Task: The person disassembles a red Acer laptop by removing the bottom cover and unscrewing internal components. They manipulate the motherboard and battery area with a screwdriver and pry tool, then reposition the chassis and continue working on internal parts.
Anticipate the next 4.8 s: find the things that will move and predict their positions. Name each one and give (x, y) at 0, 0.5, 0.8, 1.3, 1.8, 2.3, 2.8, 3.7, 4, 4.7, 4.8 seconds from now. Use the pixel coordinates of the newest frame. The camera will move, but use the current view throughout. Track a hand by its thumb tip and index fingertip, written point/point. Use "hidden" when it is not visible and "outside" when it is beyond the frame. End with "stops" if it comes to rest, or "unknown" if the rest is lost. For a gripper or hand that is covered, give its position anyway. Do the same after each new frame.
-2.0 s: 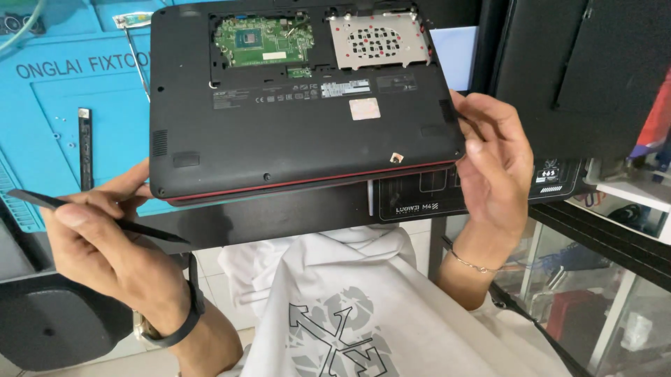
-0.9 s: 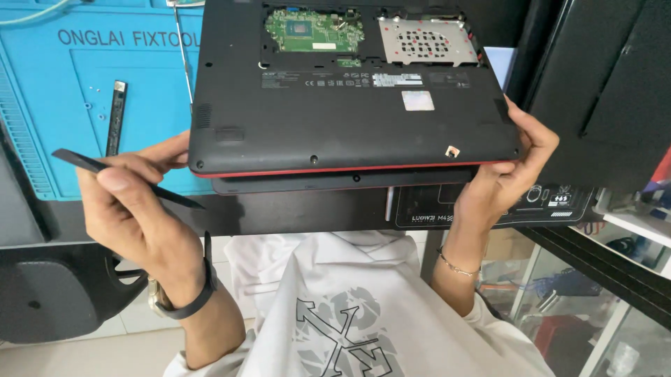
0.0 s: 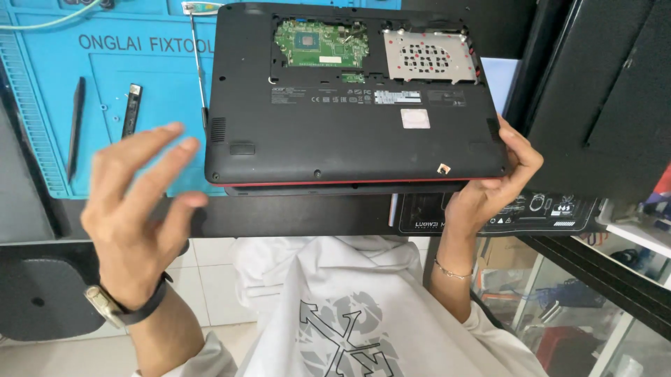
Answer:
black laptop bottom cover: (354, 96) (361, 95) (361, 95) (345, 96) (342, 96) (342, 97) (341, 105) (352, 89) (352, 84) stops
red Acer laptop body: (354, 102) (359, 100) (359, 100) (344, 98) (342, 98) (341, 99) (340, 107) (351, 93) (351, 90) stops
left hand: (194, 170)/(172, 130) (224, 184)/(232, 136) (230, 182)/(228, 143) (252, 166)/(251, 139) (234, 187)/(220, 169) (214, 191)/(205, 177) (207, 191)/(204, 175) (239, 165)/(228, 163) (258, 168)/(262, 160) (258, 180)/(263, 162) (259, 182)/(264, 162)
right hand: (487, 181)/(502, 132) (481, 180)/(504, 132) (482, 180)/(505, 123) (426, 173)/(471, 127) (413, 170)/(453, 126) (386, 179)/(438, 121) (350, 195)/(357, 117) (373, 155)/(366, 98) (371, 146)/(371, 94) (315, 160)/(330, 88) (311, 160)/(324, 85)

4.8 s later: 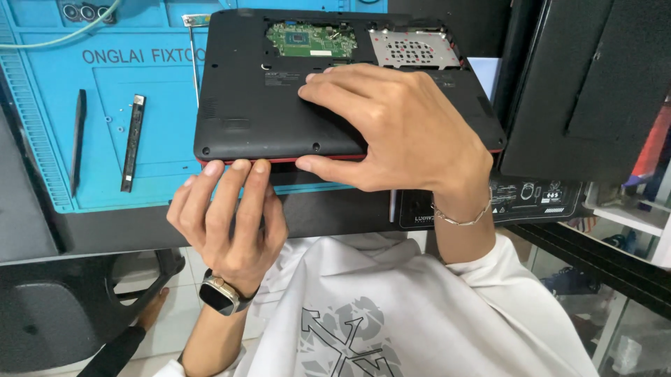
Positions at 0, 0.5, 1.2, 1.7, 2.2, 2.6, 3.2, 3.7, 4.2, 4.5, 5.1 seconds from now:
black laptop bottom cover: (344, 87) (339, 94) (344, 89) (339, 91) (347, 95) (354, 98) (332, 112) (457, 31) (529, 75) (579, 72) (611, 76)
red Acer laptop body: (344, 92) (339, 100) (339, 102) (337, 102) (338, 106) (343, 107) (341, 110) (349, 98) stops
left hand: (258, 186)/(262, 165) (261, 187)/(263, 170) (271, 181)/(276, 169) (266, 185)/(269, 173) (270, 197)/(267, 183) (273, 205)/(270, 192) (241, 187)/(202, 184) (238, 175)/(222, 155) (462, 128)/(453, 102) (546, 105)/(524, 91) (416, 120)/(411, 87)
right hand: (307, 159)/(316, 89) (297, 163)/(280, 57) (292, 164)/(296, 80) (398, 147)/(381, 92) (405, 140)/(389, 114) (392, 168)/(377, 154) (362, 214)/(349, 182) (577, 100)/(594, 95) (600, 140)/(616, 123) (638, 137)/(654, 121) (459, 133)/(474, 112)

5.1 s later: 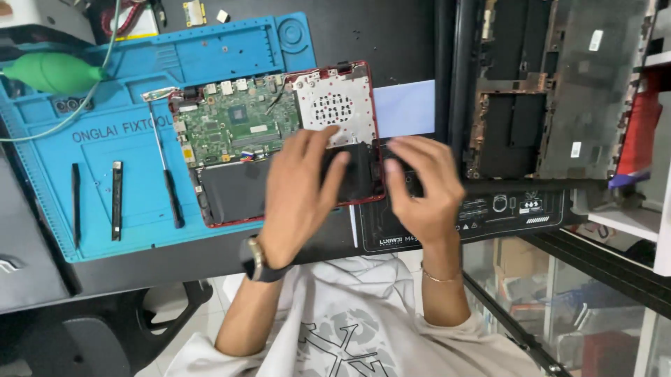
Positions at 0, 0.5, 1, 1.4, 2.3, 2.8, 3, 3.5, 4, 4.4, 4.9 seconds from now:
red Acer laptop body: (281, 145) (277, 143) (273, 150) (276, 148) (282, 149) (282, 149) (282, 149) (281, 145) (285, 144) (285, 144) (274, 130)
long screwdriver with dark handle: (165, 165) (165, 165) (165, 165) (165, 165) (165, 167) (115, 203) (132, 215) (273, 177) (158, 130) (135, 130) (108, 110)
left hand: (343, 158)/(334, 129) (234, 190)/(209, 164) (235, 186)/(215, 166) (255, 173)/(245, 157) (177, 196)/(164, 198) (83, 243)/(82, 236) (91, 259)/(94, 240) (252, 192)/(246, 178) (163, 158)/(179, 172) (148, 165)/(176, 172) (120, 151)/(154, 156)
right hand: (393, 163)/(399, 143) (312, 213)/(313, 144) (308, 209)/(314, 151) (307, 176)/(302, 142) (312, 182)/(308, 154) (312, 181)/(308, 151) (316, 166)/(316, 148) (342, 92)/(339, 88) (374, 62)/(362, 41) (388, 63)/(364, 50) (405, 60)/(373, 50)

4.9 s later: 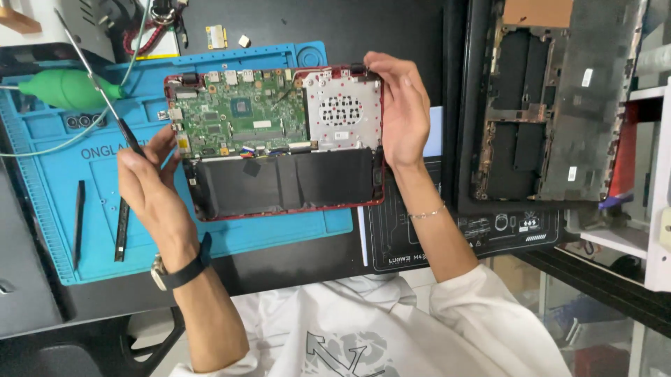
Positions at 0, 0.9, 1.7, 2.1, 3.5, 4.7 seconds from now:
long screwdriver with dark handle: (115, 117) (337, 135) hidden hidden hidden hidden
left hand: (124, 157)/(156, 164) (324, 150)/(320, 137) (351, 159)/(358, 145) (376, 151)/(400, 100) (379, 155)/(374, 143) (391, 143)/(406, 88)
right hand: (404, 78)/(375, 69) (408, 71)/(373, 73) (418, 72)/(378, 74) (420, 70)/(382, 74) (420, 68)/(382, 74) (410, 65)/(381, 71)

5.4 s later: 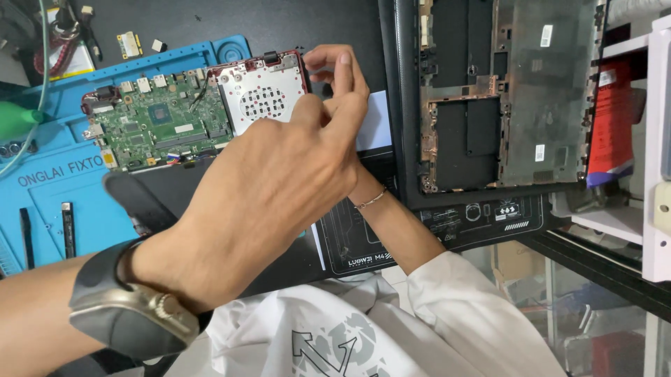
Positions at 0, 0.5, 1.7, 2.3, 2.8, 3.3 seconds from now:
long screwdriver with dark handle: hidden hidden (112, 149) (118, 134) (205, 165) (198, 152)
left hand: (294, 158)/(308, 114) (284, 154)/(303, 98) (80, 152)/(57, 132) (74, 145)/(62, 139) (205, 170)/(186, 154) (205, 157)/(188, 141)
right hand: (337, 57)/(309, 65) (329, 58)/(315, 65) (244, 162)/(244, 139) (319, 87)/(319, 87) (332, 87)/(329, 83) (332, 88)/(329, 83)

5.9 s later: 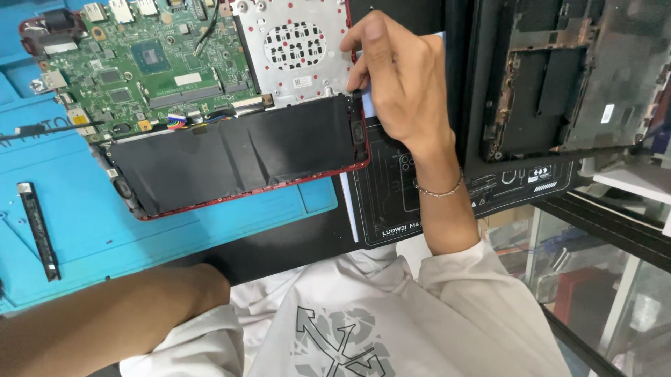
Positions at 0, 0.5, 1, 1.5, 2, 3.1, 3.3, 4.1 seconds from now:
red Acer laptop body: (215, 94) (215, 94) (223, 92) (239, 93) (233, 93) stops
right hand: (373, 22)/(347, 48) (370, 21)/(348, 58) (346, 25)/(346, 54) (342, 46)/(359, 63) (353, 43)/(360, 57) (157, 178)/(96, 120) (154, 174)/(90, 103) (157, 173)/(95, 86)

